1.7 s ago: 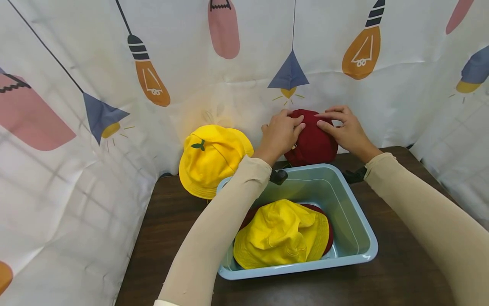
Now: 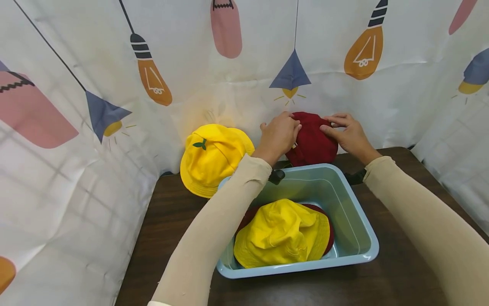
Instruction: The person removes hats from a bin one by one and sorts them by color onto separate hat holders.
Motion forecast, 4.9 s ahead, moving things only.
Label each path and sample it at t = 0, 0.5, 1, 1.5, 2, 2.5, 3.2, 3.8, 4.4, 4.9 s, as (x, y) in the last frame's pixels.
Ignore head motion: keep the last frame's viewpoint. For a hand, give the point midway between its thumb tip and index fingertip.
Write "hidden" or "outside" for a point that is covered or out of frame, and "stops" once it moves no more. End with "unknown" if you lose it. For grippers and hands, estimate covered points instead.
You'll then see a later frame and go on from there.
left hand: (295, 126) (286, 113) (246, 125) (212, 177) (214, 196) (217, 203) stops
right hand: (317, 122) (317, 103) (296, 128) (275, 178) (267, 211) (272, 229) (277, 235) (278, 234) (277, 231) (275, 225)

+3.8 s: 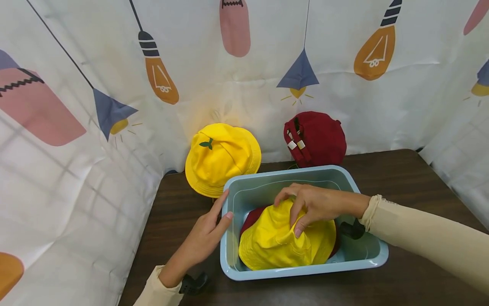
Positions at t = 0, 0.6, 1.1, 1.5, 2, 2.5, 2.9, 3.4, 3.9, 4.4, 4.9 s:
plain yellow bucket hat: (287, 235) (286, 235) (286, 235) (286, 234) (286, 223) (289, 199) (282, 174) (258, 135) (232, 118) (219, 125) (210, 141)
right hand: (286, 236) (284, 233) (282, 227) (281, 218) (283, 200) (289, 168) (280, 134) (260, 93) (229, 78) (207, 89) (199, 109)

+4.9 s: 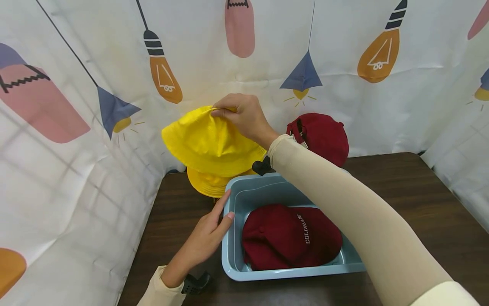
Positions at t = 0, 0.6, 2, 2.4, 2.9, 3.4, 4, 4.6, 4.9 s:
plain yellow bucket hat: (214, 141) (217, 152) (221, 156) (221, 156) (224, 155) stops
left hand: (224, 204) (224, 204) (201, 172) (193, 141) (189, 136) (182, 137) (188, 151) (188, 155) (183, 149)
right hand: (203, 109) (204, 124) (222, 125) (230, 132) (235, 134) (227, 130) (232, 144) (232, 145) (235, 138)

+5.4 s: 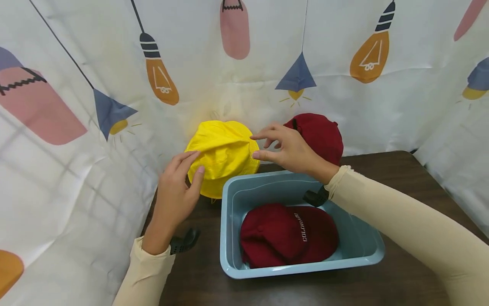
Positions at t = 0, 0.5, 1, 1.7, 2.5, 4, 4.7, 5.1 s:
dark red baseball cap with white lettering: (288, 235) (288, 235) (288, 235) (288, 235) (286, 235) (287, 212) (297, 161) (311, 135)
left hand: (193, 161) (212, 186) (220, 200) stops
right hand: (246, 148) (260, 184) (262, 204) (267, 231) (270, 232) (287, 191) (312, 144) (332, 115)

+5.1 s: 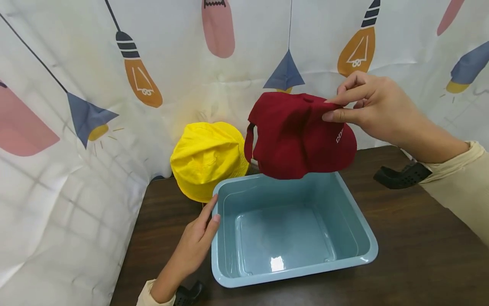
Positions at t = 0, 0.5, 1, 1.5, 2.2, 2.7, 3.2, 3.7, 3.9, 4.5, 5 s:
dark red baseball cap with white lettering: (300, 134) (311, 115) (315, 114) (308, 121) (307, 130) (308, 132) stops
right hand: (321, 114) (334, 92) (335, 93) (325, 100) (323, 111) (324, 119) (327, 122) (328, 126) (327, 126) (325, 128) (332, 125)

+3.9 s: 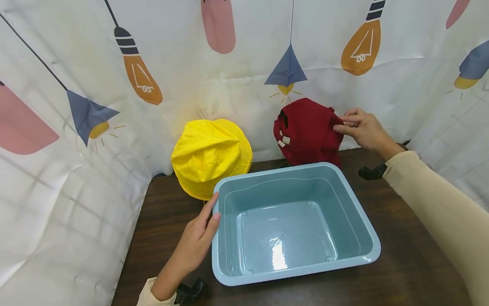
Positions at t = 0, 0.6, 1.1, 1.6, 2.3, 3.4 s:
left hand: (211, 205) (210, 205) (211, 196) (267, 141) (296, 115) (296, 120)
right hand: (330, 123) (328, 125) (335, 123) (341, 117) (327, 110) (323, 120)

